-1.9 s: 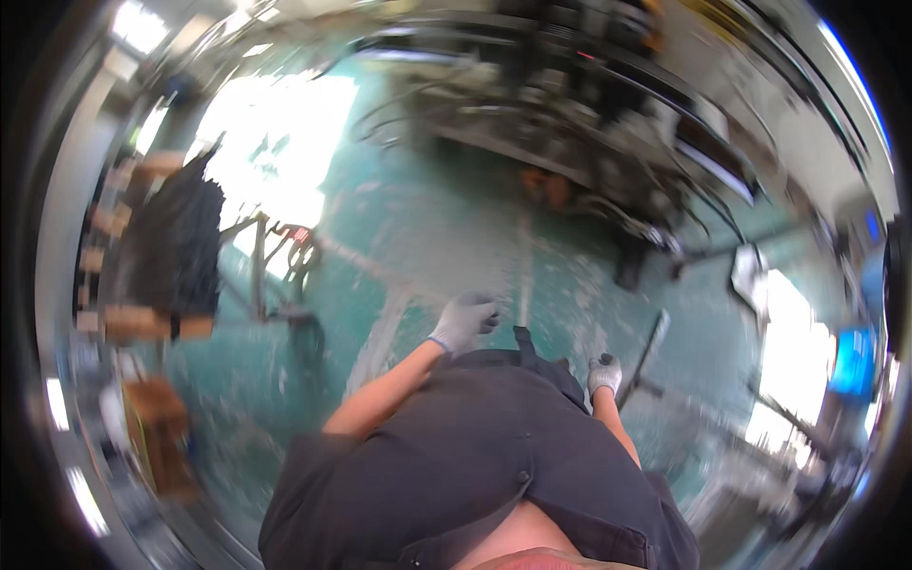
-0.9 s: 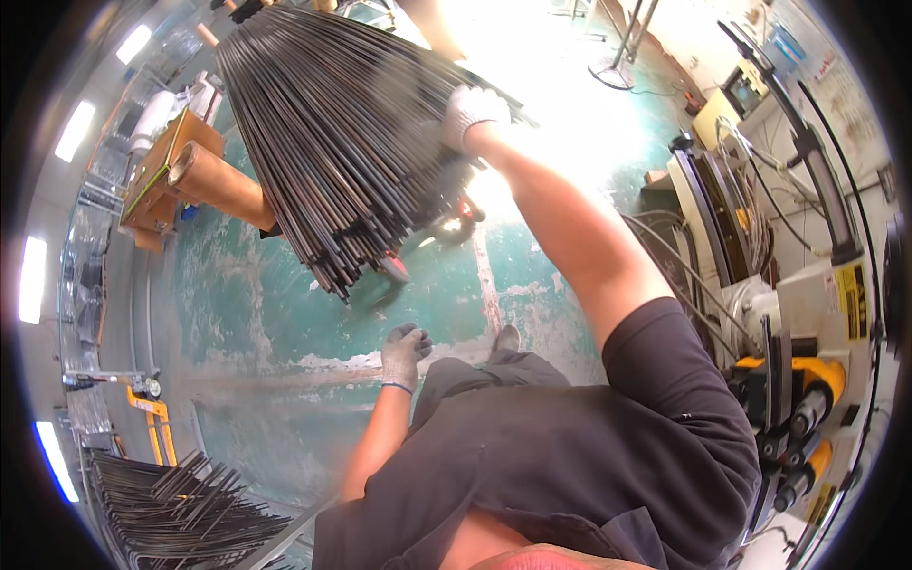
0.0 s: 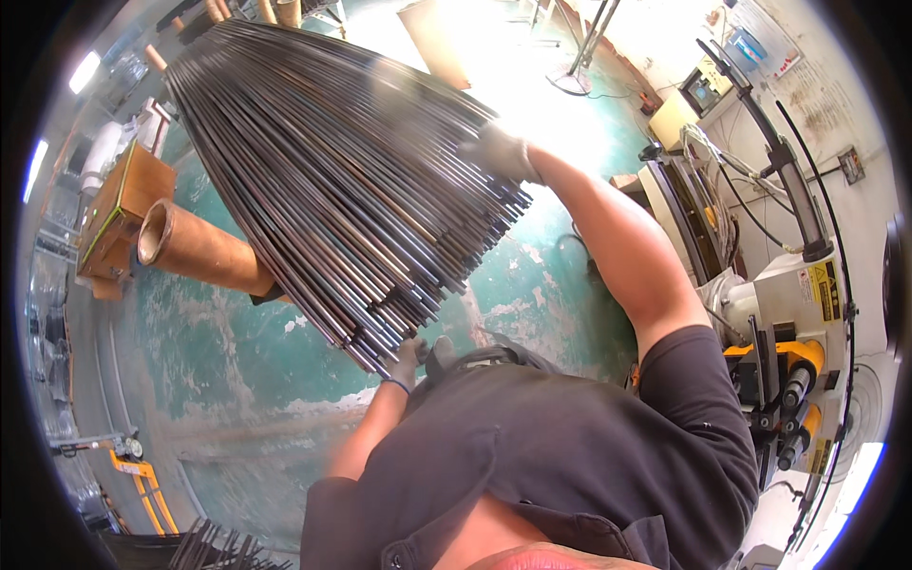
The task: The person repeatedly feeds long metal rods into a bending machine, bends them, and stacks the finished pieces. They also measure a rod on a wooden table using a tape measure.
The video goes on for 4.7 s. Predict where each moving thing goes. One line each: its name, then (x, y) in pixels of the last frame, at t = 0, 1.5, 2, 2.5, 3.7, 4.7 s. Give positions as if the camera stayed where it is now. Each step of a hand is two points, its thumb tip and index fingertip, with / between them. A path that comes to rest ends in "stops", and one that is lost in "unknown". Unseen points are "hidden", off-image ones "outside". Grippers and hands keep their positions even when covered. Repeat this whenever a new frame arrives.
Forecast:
bundle of long dark metal rods: (373, 74) (699, 442) (757, 389) (766, 391) (786, 378) (787, 282)
left hand: (417, 336)/(416, 332) (733, 357)/(735, 346) (748, 215)/(751, 219) (723, 230)/(719, 236) (732, 230)/(735, 238) (674, 132)/(683, 142)
right hand: (474, 157)/(489, 174) (698, 510)/(703, 495) (742, 475)/(743, 468) (772, 441)/(769, 443) (739, 456)/(733, 451) (656, 435)/(645, 438)

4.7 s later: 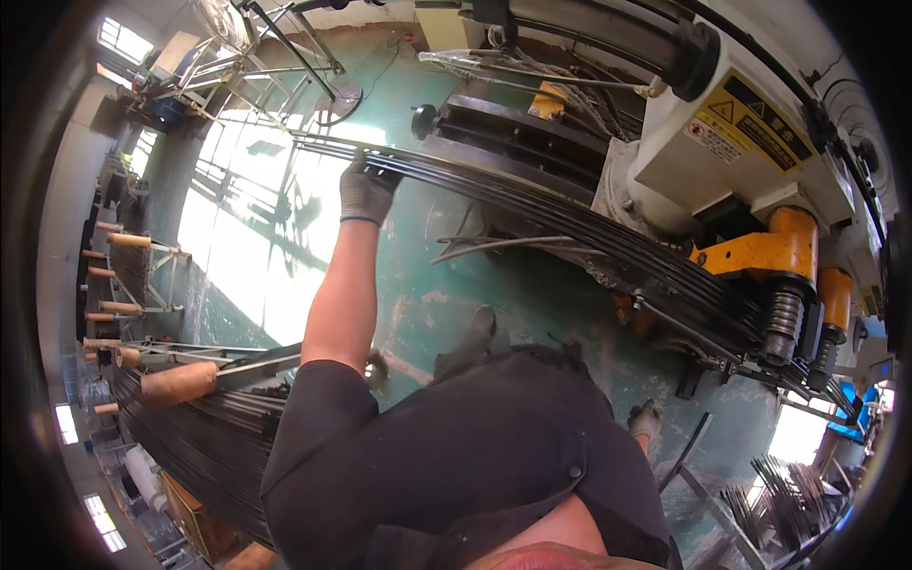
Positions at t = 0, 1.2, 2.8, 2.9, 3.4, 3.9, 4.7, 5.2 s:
bundle of long dark metal rods: (641, 254) (580, 223) (761, 316) (761, 316) (761, 316) (761, 316) (770, 354) (765, 333)
left hand: (358, 153)/(378, 147) (325, 138)/(330, 131) (575, 292)/(581, 284) (565, 294)/(565, 287) (551, 292)/(549, 286) (544, 273)/(544, 269) unknown
right hand: (650, 398)/(644, 402) (613, 393)/(608, 397) (640, 422)/(634, 426) (635, 425)/(629, 429) (613, 441)/(609, 445) (668, 417)/(666, 414) (789, 345)/(788, 336) (794, 320)/(796, 307)

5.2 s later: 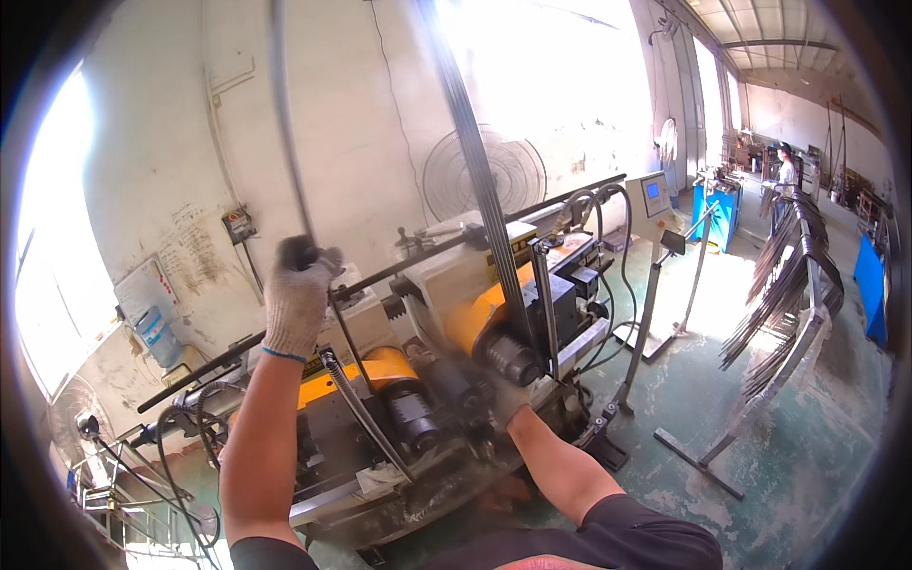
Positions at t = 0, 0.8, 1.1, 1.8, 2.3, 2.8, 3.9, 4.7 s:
bundle of long dark metal rods: (467, 416) (466, 414) (463, 414) (467, 416) (465, 423) (474, 423) (783, 405) (803, 280)
left hand: (334, 248)/(323, 246) (337, 252)/(320, 243) (337, 252)/(319, 242) (311, 260)/(298, 251) (307, 275)/(296, 264) (302, 285)/(288, 274) (568, 546)/(569, 540) (707, 470)/(699, 471)
right hand: (483, 375)/(481, 366) (481, 369)/(480, 366) (481, 370)/(481, 366) (487, 380)/(486, 377) (486, 382)/(482, 382) (482, 388)/(476, 385) (787, 369)/(786, 368) (813, 277)/(812, 279)

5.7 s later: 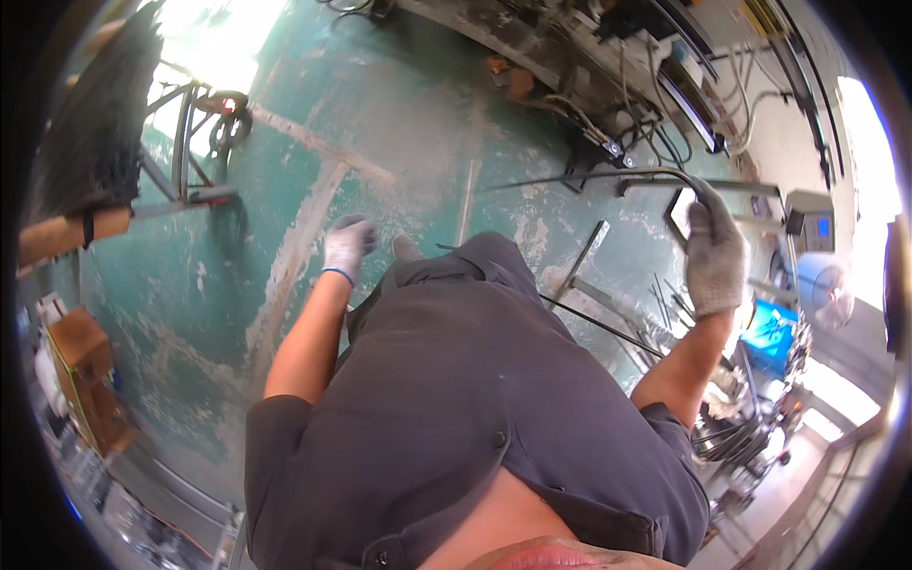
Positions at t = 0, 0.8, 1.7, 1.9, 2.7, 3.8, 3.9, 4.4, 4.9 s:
single U-shaped metal rod: (720, 249) (176, 252) (147, 326) (139, 333) (92, 347) (67, 348) (66, 349) (65, 356) (64, 348)
left hand: (368, 224)/(367, 217) (254, 283)/(257, 280) (165, 379)/(165, 382) (152, 389)/(153, 393) (102, 384)/(105, 383) (74, 369)/(77, 373) (73, 369)/(76, 372) (68, 366)/(69, 370) (67, 355)/(68, 357)
right hand: (699, 208)/(695, 183) (172, 263)/(164, 268) (108, 288)/(114, 290) (107, 303)/(118, 303) (68, 325)/(75, 319) (54, 341)/(57, 334) (54, 345)/(57, 338) (60, 349)/(60, 349) (59, 339)/(59, 339)

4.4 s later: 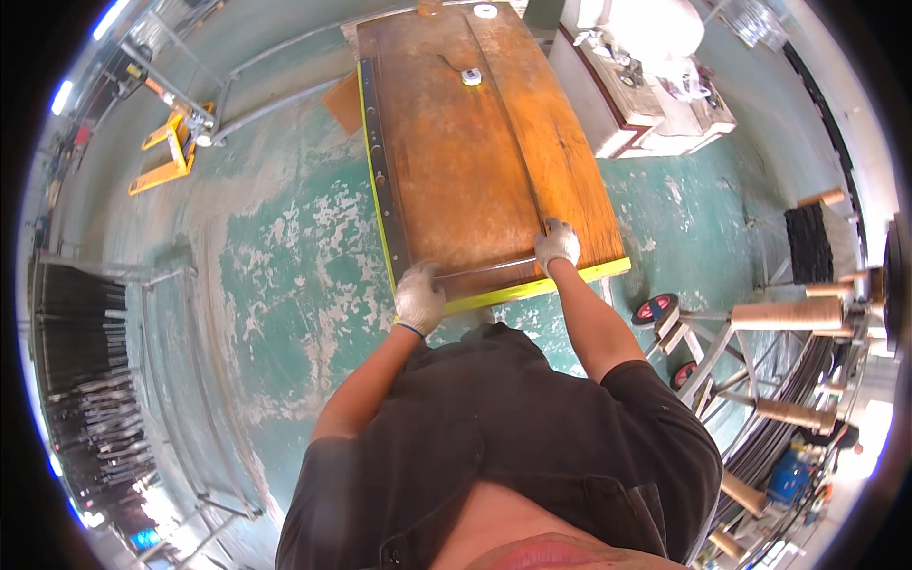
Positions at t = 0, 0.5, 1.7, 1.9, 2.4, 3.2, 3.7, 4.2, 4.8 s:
single U-shaped metal rod: (484, 269) (495, 289) (466, 301) (452, 307) (477, 289) (483, 291) (472, 291) (482, 297) (530, 266)
left hand: (434, 285)/(434, 267) (452, 311)/(451, 302) (482, 213)/(488, 195) (427, 217)/(432, 178) (405, 281)/(401, 265) (449, 311)/(451, 301) (423, 301)/(423, 292) (300, 279)/(304, 271) (281, 171)/(286, 163)
right hand: (542, 234)/(551, 222) (548, 267)/(555, 257) (489, 271)/(490, 262) (447, 257)/(449, 268) (536, 211)/(536, 213) (497, 300)/(501, 293) (480, 307)/(482, 296) (476, 299)/(483, 299) (471, 110)/(490, 102)

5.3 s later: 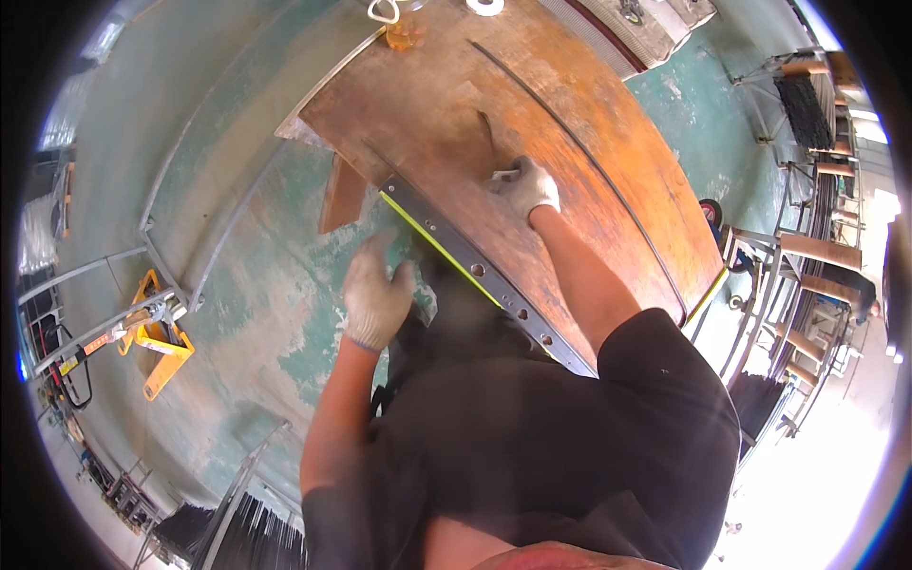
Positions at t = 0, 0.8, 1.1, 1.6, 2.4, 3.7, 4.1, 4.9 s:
single U-shaped metal rod: (678, 328) (678, 328) (678, 328) (687, 312) (683, 318) (661, 313) (662, 306) (663, 334)
small tape measure: (509, 177) (414, 177) (308, 199) (318, 211) (324, 201) (321, 193) (323, 198) hidden
left hand: (401, 267)/(389, 237) (430, 185)/(420, 160) (322, 207)/(317, 213) (324, 204)/(320, 211) (330, 196)/(326, 203) (329, 190)/(324, 198) (330, 193)/(326, 202) (407, 162)/(390, 150)
right hand: (492, 185)/(511, 170) (426, 162)/(432, 166) (505, 37)/(505, 51) (516, 72)/(526, 74) (509, 77)/(522, 76) (514, 77)/(528, 77) (515, 77)/(528, 76) (548, 104)/(561, 98)

